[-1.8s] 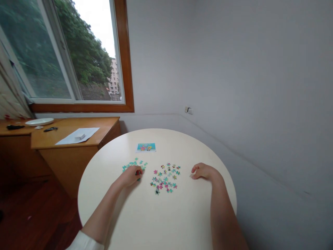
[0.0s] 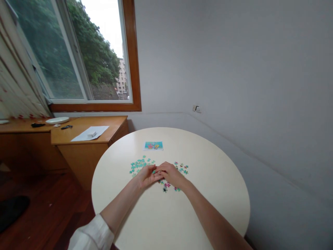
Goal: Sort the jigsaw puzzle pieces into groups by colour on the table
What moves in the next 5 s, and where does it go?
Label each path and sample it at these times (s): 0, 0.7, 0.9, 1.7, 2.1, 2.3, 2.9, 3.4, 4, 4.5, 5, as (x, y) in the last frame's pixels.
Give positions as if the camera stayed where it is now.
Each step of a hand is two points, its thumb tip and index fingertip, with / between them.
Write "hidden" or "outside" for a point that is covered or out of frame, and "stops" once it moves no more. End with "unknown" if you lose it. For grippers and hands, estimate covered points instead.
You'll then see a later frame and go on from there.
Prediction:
teal jigsaw piece: hidden (166, 164) (165, 163) (159, 166) (157, 167) (157, 169) (151, 173) (150, 172) hidden hidden hidden
left hand: (156, 166)/(160, 166) (156, 169)/(159, 164) (156, 168)/(159, 164) (159, 162)/(152, 170) (162, 168)/(157, 170) (158, 166)/(154, 169) (152, 171)/(149, 173) (151, 166)/(147, 166) (152, 168)/(156, 162) (154, 167)/(158, 163) (153, 163)/(154, 164)
right hand: (160, 172)/(154, 174) (166, 165)/(160, 160) (166, 165)/(160, 158) (160, 167)/(158, 165) (159, 173)/(153, 163) (160, 169)/(156, 160) (163, 166)/(160, 160) (164, 166)/(160, 160) (164, 167)/(159, 164) stops

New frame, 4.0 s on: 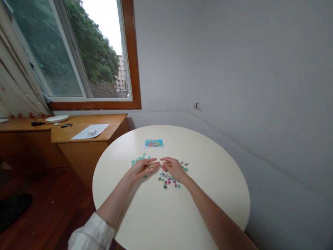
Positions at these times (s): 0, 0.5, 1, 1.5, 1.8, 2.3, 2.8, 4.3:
multicoloured jigsaw piece: hidden hidden hidden hidden hidden (159, 165) (165, 161) (185, 156)
left hand: (152, 166)/(156, 160) (154, 164)/(158, 161) (153, 161)/(154, 161) (152, 159)/(155, 158) (156, 161)/(153, 164) (160, 166)/(156, 169) (152, 166)/(154, 160) (152, 161)/(155, 161)
right hand: (164, 164)/(159, 161) (163, 164)/(159, 162) (163, 165)/(159, 163) (163, 165)/(158, 164) (162, 165)/(158, 164) (157, 166)/(156, 165) (164, 157)/(164, 160) (186, 156)/(184, 155)

